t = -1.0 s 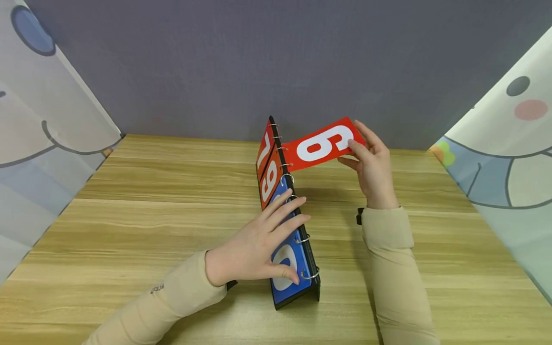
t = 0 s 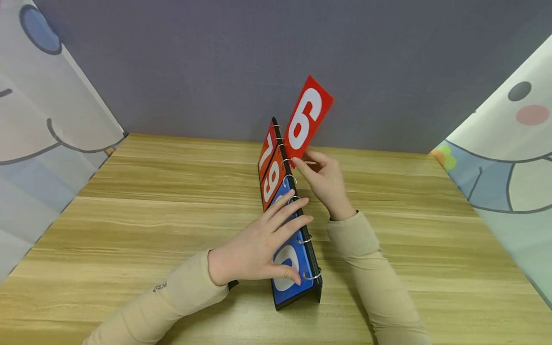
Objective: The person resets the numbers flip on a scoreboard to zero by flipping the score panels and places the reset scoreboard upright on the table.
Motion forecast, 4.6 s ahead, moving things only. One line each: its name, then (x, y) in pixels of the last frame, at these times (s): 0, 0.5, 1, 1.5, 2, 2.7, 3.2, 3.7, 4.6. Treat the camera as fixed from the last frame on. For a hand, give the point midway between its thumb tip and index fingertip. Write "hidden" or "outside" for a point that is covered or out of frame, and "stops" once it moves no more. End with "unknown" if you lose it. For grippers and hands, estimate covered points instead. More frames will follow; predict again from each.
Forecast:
red score card printed 9 and 8: (306, 119) (251, 140) (254, 174) (272, 181) stops
red score card printed 8 and 7: hidden hidden hidden hidden hidden hidden hidden (301, 174) (310, 168)
right hand: (292, 154) (280, 159) (277, 162) (283, 158) (307, 161) (295, 172) (292, 174) (302, 170) (329, 160)

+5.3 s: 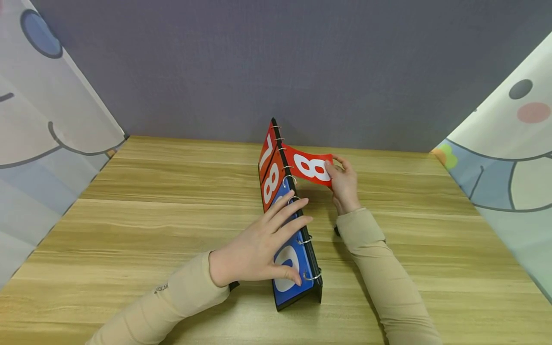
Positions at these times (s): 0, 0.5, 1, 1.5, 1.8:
red score card printed 8 and 7: (310, 167) (311, 166) (320, 153) (321, 134) (309, 125)
right hand: (330, 157) (328, 158) (351, 139) (320, 140) (294, 154)

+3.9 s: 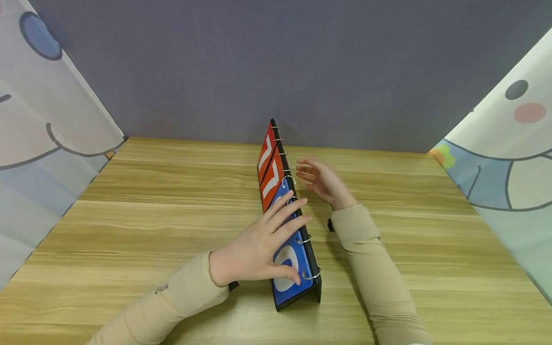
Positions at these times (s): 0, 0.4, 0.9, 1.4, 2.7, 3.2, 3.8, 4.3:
red score card printed 7 and 6: hidden hidden hidden hidden (309, 167) (311, 165) (315, 166) (321, 156)
right hand: (301, 160) (293, 169) (295, 170) (295, 171) (331, 158) (335, 155) (336, 153) (348, 140)

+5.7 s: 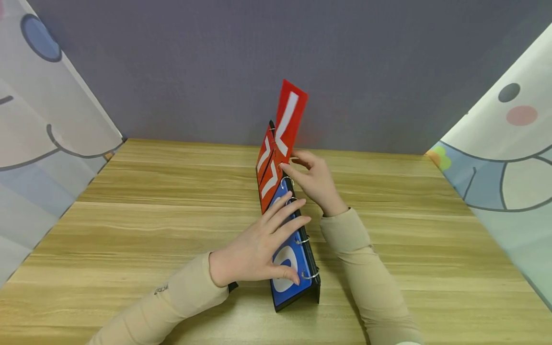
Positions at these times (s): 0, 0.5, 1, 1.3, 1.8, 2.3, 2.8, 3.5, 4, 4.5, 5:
red score card printed 7 and 6: hidden (238, 154) (269, 183) stops
red score card printed 6 and 5: hidden hidden hidden hidden hidden hidden hidden (295, 169) (304, 177) (305, 177) (310, 171)

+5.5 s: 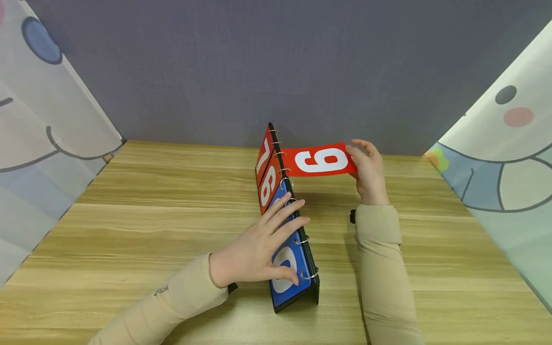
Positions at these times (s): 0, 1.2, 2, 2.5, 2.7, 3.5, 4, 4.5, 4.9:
red score card printed 6 and 5: (319, 160) (296, 127) (251, 137) (246, 165) (247, 169) (268, 184) stops
right hand: (349, 141) (287, 154) (278, 164) (277, 164) (278, 164) (297, 154) (288, 168) stops

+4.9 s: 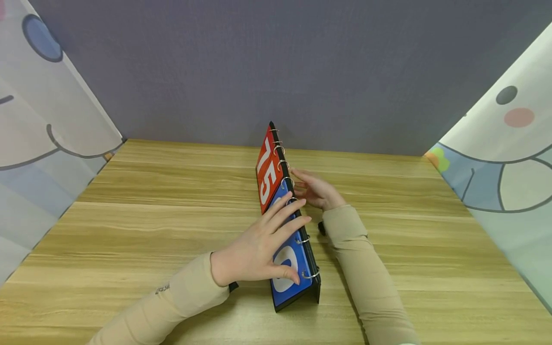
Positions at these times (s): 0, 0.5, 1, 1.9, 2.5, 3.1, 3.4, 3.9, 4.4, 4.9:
red score card printed 5: hidden (297, 171) (308, 167) (307, 168) (305, 171) (310, 167) (317, 160) (316, 147) (309, 139) (309, 134)
right hand: (290, 170) (308, 164) (324, 160) (325, 155) (317, 162) (328, 155) (340, 142) (344, 128) (305, 144) (301, 143)

